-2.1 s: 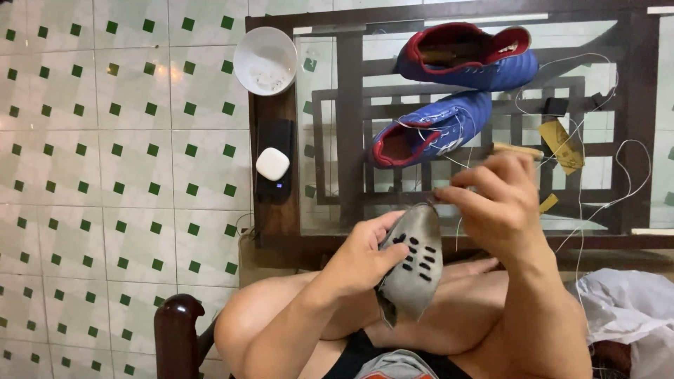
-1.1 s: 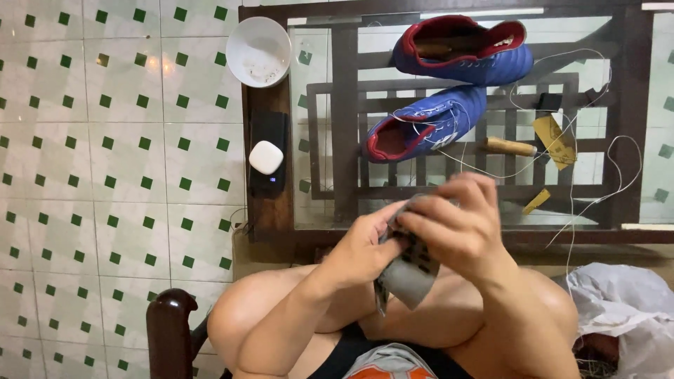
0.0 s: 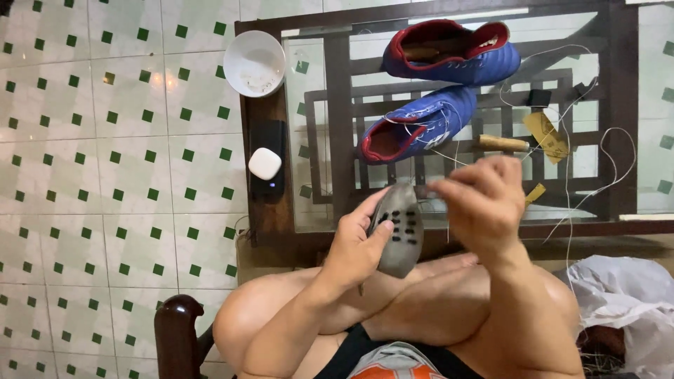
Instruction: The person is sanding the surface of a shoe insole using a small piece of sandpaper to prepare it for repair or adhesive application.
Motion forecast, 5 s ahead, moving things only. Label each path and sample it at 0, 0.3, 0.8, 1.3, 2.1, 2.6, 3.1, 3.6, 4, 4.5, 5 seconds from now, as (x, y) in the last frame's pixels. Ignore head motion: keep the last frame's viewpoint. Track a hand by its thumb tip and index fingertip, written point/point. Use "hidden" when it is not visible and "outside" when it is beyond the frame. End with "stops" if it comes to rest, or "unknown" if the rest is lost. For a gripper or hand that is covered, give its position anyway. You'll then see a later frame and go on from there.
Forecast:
grey insole with black marks: (398, 231) (399, 229) (399, 230) (393, 221) (385, 235) (381, 249) (384, 249) (376, 248) (381, 246) (388, 254) (398, 239)
small dark red sandpaper piece: (423, 191) (426, 193) (430, 182) (416, 205) (409, 219) (411, 202) (420, 204) (403, 213) (407, 217) (413, 215) (438, 196)
left hand: (389, 219)/(398, 183) (392, 217)/(396, 185) (390, 222)/(393, 193) (383, 212)/(386, 186) (381, 230)/(389, 187) (379, 241)/(396, 203) (375, 238)/(394, 200) (382, 238)/(395, 207) (377, 235)/(392, 204) (383, 250)/(399, 206) (385, 227)/(404, 208)
right hand: (450, 181)/(435, 192) (446, 185)/(431, 198) (445, 170)/(433, 179) (427, 194)/(417, 210) (386, 258)/(393, 276) (384, 244)/(395, 250) (395, 241)/(408, 249) (392, 247)/(389, 262) (391, 220)/(399, 228) (407, 219)/(409, 223) (430, 197)/(432, 201)

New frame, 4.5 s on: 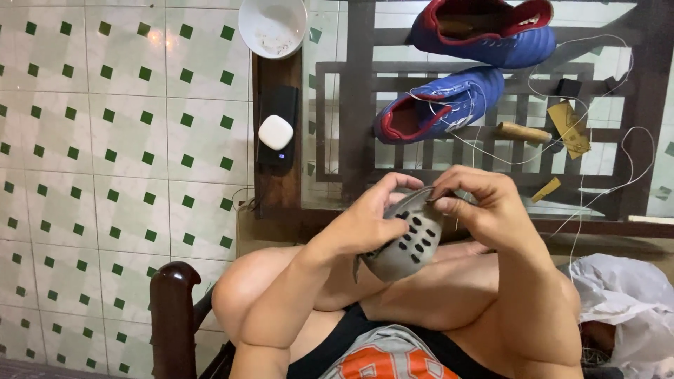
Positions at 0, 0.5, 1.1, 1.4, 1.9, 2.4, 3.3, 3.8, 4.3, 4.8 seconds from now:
grey insole with black marks: (408, 235) (421, 220) (402, 231) (403, 229) (406, 230) (417, 230) (406, 186) (407, 189) (405, 190) (406, 196)
small dark red sandpaper piece: (439, 197) (469, 178) (444, 186) (450, 184) (457, 182) (459, 188) (463, 198) (454, 196) (439, 190) (437, 190)
left hand: (403, 230)/(422, 187) (408, 207)/(429, 188) (402, 213)/(432, 198) (399, 215)/(427, 200) (407, 214)/(430, 210) (420, 211)/(438, 182) (381, 178)/(383, 157) (423, 196)/(419, 210) (418, 188)/(409, 183) (407, 208)/(402, 229)
right hand: (433, 200)/(434, 205) (460, 179)/(461, 184) (407, 221)/(414, 238) (411, 226)/(418, 238) (422, 212)/(418, 229) (447, 197)/(430, 202) (464, 197)/(457, 200) (469, 183)/(462, 189) (454, 189)/(438, 195) (447, 174)/(440, 186)

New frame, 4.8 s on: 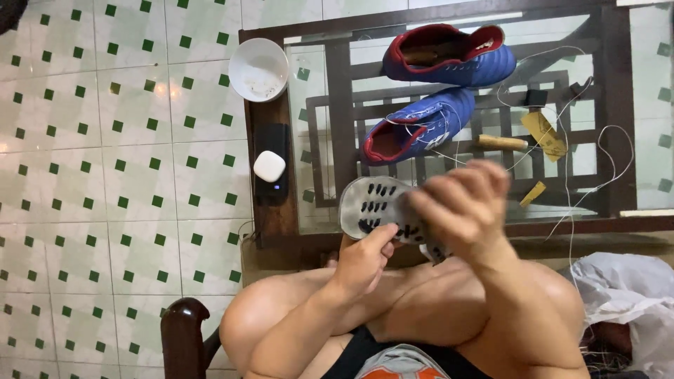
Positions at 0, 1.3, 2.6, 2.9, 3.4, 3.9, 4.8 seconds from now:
grey insole with black marks: (391, 214) (402, 229) (384, 236) (386, 244) (383, 247) (385, 248) (381, 252)
small dark red sandpaper piece: (406, 205) (435, 188) (460, 182) (423, 193) (411, 214) (423, 189) (421, 189)
left hand: (393, 224)/(391, 245) (399, 234)/(395, 233) (383, 234)/(394, 213) (380, 242)/(395, 223) (380, 244)/(398, 227) (379, 245)/(396, 229) (380, 245)/(379, 244)
right hand: (413, 190)/(410, 201) (466, 169)/(444, 183) (440, 192)/(433, 205) (404, 212)/(403, 223) (386, 248)/(393, 262) (407, 213)/(407, 214) (396, 203)/(396, 212)

